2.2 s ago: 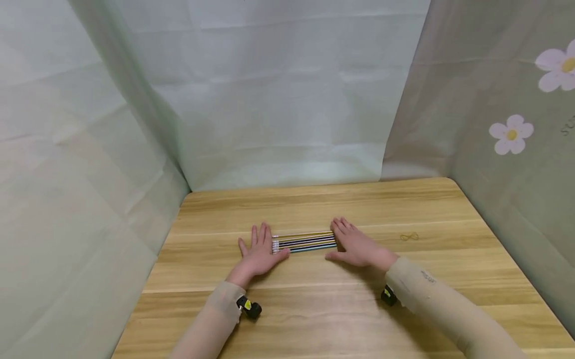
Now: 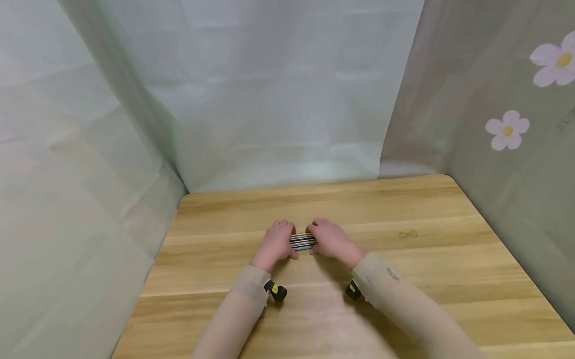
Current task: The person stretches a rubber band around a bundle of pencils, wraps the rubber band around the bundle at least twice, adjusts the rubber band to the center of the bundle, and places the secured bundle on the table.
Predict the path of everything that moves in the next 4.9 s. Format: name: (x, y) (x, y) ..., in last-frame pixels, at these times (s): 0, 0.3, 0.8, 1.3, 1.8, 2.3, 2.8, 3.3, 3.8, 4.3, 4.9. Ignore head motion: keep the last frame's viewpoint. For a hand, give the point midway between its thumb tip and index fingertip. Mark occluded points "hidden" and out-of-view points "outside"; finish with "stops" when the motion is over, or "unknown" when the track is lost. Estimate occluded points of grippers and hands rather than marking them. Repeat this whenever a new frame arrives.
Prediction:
right hand: (300, 245) (301, 246) (303, 250) (305, 248) (305, 243) (304, 244) (322, 228) (315, 231) stops

